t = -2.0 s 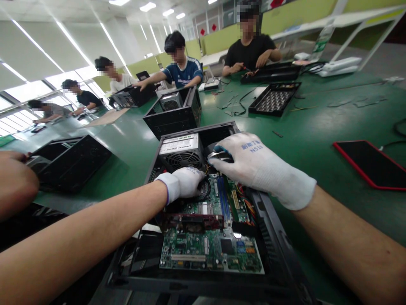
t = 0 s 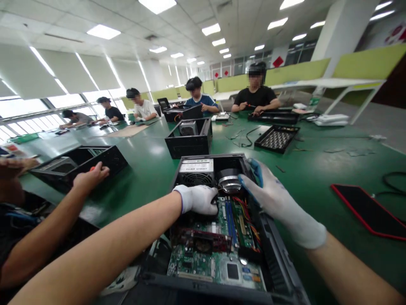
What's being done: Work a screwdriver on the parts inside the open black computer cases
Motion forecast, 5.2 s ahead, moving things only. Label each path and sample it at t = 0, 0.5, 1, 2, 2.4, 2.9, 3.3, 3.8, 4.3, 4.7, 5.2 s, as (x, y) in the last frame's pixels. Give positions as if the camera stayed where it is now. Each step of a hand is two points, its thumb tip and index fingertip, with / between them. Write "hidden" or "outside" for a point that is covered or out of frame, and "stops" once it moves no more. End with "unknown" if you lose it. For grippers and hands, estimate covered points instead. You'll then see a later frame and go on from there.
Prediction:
black computer case with green motherboard: (214, 230) (206, 214) (136, 184) (92, 170) stops
black computer case with black motherboard: (189, 138) (189, 138) (189, 138) (189, 158) (198, 185) (207, 214) (223, 225) stops
CPU cooler with blue fan: hidden hidden hidden hidden (173, 175) (173, 175) (196, 199) (199, 194) (225, 183) (226, 178) (232, 186)
small CPU chips: hidden hidden hidden (167, 235) (152, 239) (187, 250) (183, 256) (184, 254) (183, 255) (182, 253) (211, 199)
left hand: (216, 211)/(215, 199) (192, 227)/(187, 234) unknown
right hand: (240, 176)/(245, 162) (232, 199)/(238, 178) (146, 172)/(152, 163) (185, 162)/(194, 160) (203, 217)/(211, 210) (220, 280)/(227, 278) (209, 217)/(210, 205) (212, 210)/(213, 207) (230, 186)/(231, 184) (220, 180)/(227, 177) (227, 188)/(230, 185)

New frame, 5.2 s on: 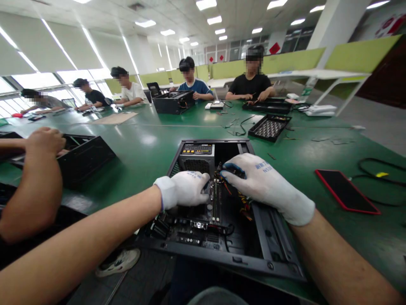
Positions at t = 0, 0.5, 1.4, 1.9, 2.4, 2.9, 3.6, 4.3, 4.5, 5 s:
left hand: (207, 196)/(205, 185) (201, 195)/(205, 185) (199, 193)/(202, 186) (198, 193)/(202, 186) (199, 193)/(202, 186) (200, 190)/(203, 182) (200, 196)/(203, 187) stops

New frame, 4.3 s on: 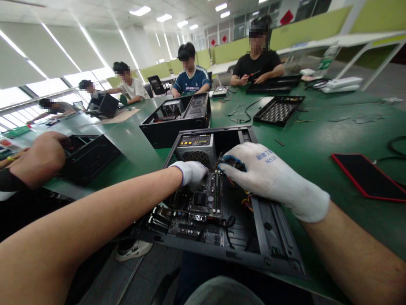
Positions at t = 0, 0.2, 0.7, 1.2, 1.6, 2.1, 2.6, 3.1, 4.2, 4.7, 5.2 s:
black computer case with black motherboard: (214, 202) (214, 202) (214, 202) (214, 202) (213, 197) (153, 179) (122, 169) (83, 156) stops
black computer case with blue motherboard: (177, 119) (177, 119) (177, 119) (177, 119) (177, 119) (177, 119) (177, 119) (176, 124) (186, 158) (203, 182) (221, 209)
small CPU chips: hidden hidden hidden hidden hidden hidden (167, 221) (164, 212) (133, 208) (152, 258) hidden
left hand: (200, 188)/(205, 179) (199, 186)/(204, 178) (200, 186)/(203, 177) (199, 190)/(204, 179) (212, 178)/(211, 171) (162, 256)/(167, 261) (169, 216)/(175, 216) (166, 207)/(171, 209) (140, 199)/(142, 202) (162, 245)/(156, 250) (161, 264)/(155, 270)
right hand: (221, 165)/(224, 161) (221, 166)/(225, 161) (220, 166)/(225, 161) (220, 165)/(224, 161) (252, 167)/(255, 151) unknown

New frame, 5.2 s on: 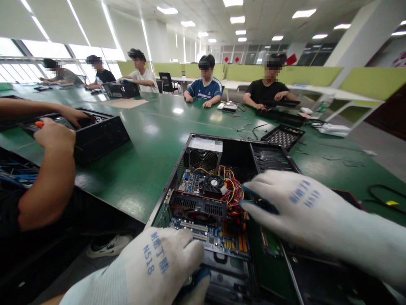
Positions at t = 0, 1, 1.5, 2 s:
square CPU cooler with black fan: (214, 185) (230, 175) (234, 172) (240, 172)
left hand: (193, 268)/(190, 273) (199, 268)/(185, 264) (194, 265)/(189, 264) (196, 243)/(210, 230)

